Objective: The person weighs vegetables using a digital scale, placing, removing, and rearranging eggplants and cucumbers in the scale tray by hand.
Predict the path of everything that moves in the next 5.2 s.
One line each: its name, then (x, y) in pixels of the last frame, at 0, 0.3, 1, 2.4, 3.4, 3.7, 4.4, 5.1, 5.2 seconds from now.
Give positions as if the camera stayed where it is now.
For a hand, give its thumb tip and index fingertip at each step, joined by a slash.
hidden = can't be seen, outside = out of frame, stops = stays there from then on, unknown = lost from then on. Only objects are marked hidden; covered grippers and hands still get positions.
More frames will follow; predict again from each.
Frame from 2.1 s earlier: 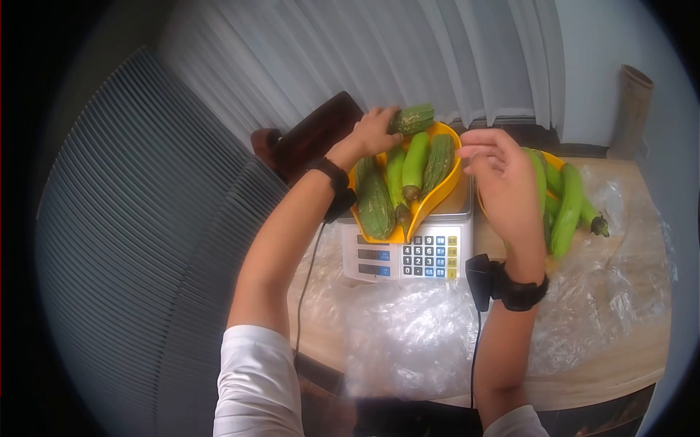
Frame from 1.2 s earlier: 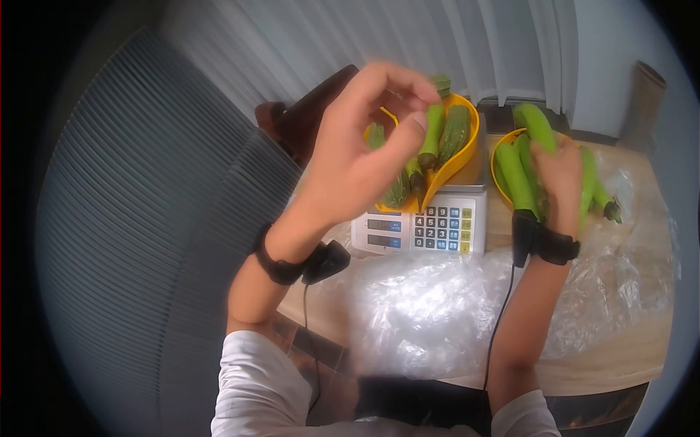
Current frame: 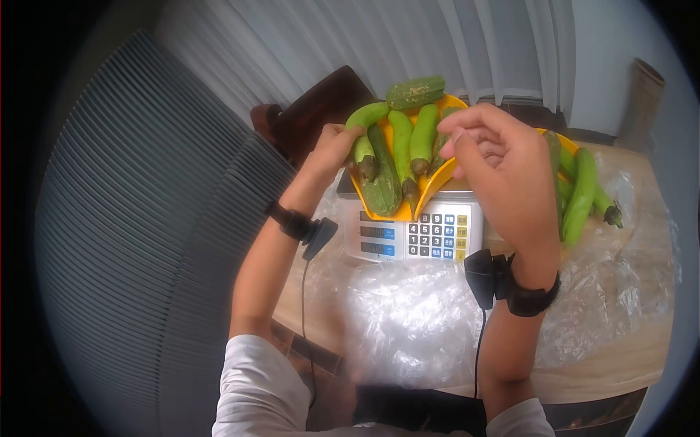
hooked light green eggplant: (363, 133) (366, 133) (378, 138) (362, 119) stops
large light green eggplant: hidden hidden hidden (506, 165) (516, 118) (488, 100) (407, 136) (409, 153) (409, 153)
left hand: (359, 128)/(362, 137) (358, 123)/(363, 131) (367, 135)/(357, 128) (382, 116)/(375, 102) (406, 122)/(406, 110) (456, 163)/(463, 151) (410, 144)/(434, 171) (393, 150)/(392, 201) (372, 135)/(375, 177)
right hand: (458, 137)/(452, 128) (462, 136)/(451, 130) (468, 138)/(461, 128) (502, 169)/(532, 160) (515, 132)/(536, 110) (514, 88)/(512, 67) (403, 155)/(424, 138) (501, 143)/(511, 137) (532, 148)/(543, 147)

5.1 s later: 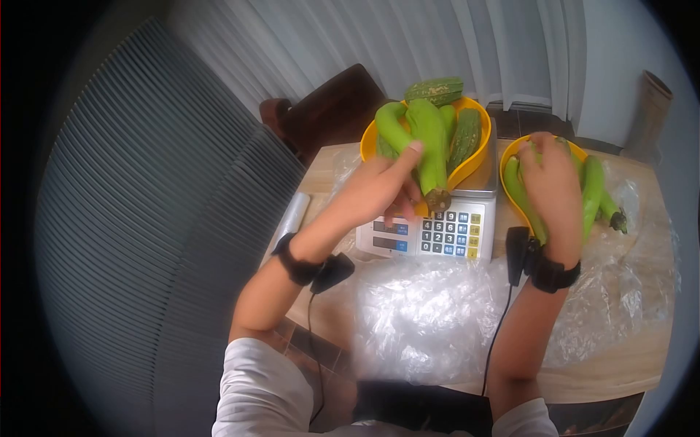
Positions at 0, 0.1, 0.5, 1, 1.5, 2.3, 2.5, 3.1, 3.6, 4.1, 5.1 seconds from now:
straight light green eggplant: (541, 179) (541, 179) (541, 165) (546, 164) (529, 116) (481, 126) (486, 125) (464, 127) (472, 131) (475, 131) (459, 134)
left hand: (418, 145)/(413, 195) (401, 128)/(399, 171) (408, 121)/(408, 138) (419, 128)/(419, 135) (421, 130)/(421, 132) (429, 133)/(427, 137) (430, 138)/(427, 139) (434, 148)/(431, 146) unknown
right hand: (519, 145)/(527, 141) (545, 152)/(556, 152) (526, 176)/(547, 170) (535, 187)/(543, 182) (531, 148)/(549, 136) (469, 141)/(489, 117) (466, 141)/(497, 114) (473, 143)/(475, 127) (482, 141)/(490, 126) (457, 151)/(495, 131) (457, 139)/(475, 152)

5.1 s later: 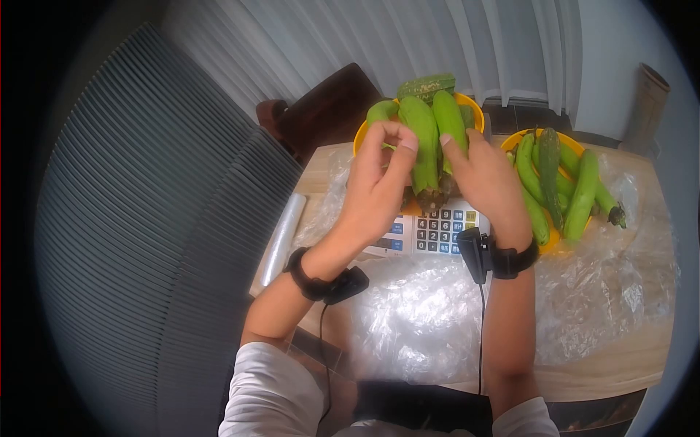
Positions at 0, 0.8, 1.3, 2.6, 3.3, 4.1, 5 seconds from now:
long curved green eggplant: (583, 196) hidden hidden (545, 101) (355, 130) (339, 161) (345, 156)
left hand: (411, 138)/(412, 140) (188, 246)/(199, 209) (203, 209)/(216, 185) (326, 176)/(338, 155) (336, 151)/(358, 132) (348, 147)/(331, 135) (343, 145)/(353, 147)
right hand: (448, 136)/(467, 148) (475, 115)/(467, 100) (543, 153)/(560, 142) (524, 111)/(543, 83) (375, 158)/(374, 110) (368, 198)/(356, 176) (384, 188)/(371, 168)

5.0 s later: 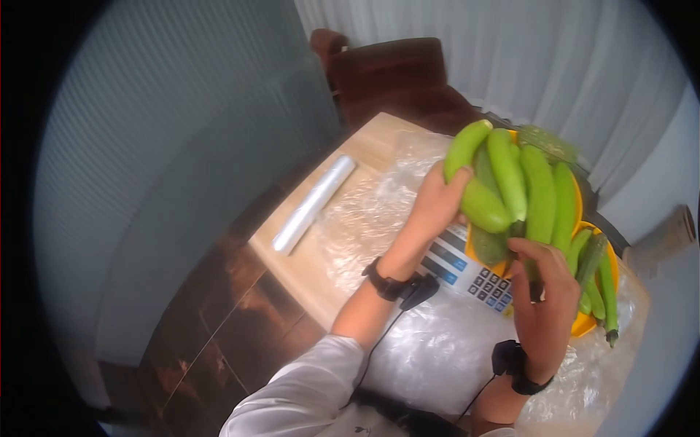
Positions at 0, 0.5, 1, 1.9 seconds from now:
long curved green eggplant: (464, 180) (468, 183) (477, 181) (479, 187)
left hand: (472, 172)/(468, 169) (476, 168)/(457, 165) (475, 175)/(466, 157) (462, 158)/(432, 140)
right hand: (519, 271)/(520, 247) (526, 267)/(527, 247) (547, 266)/(547, 248) (586, 259)/(597, 232)

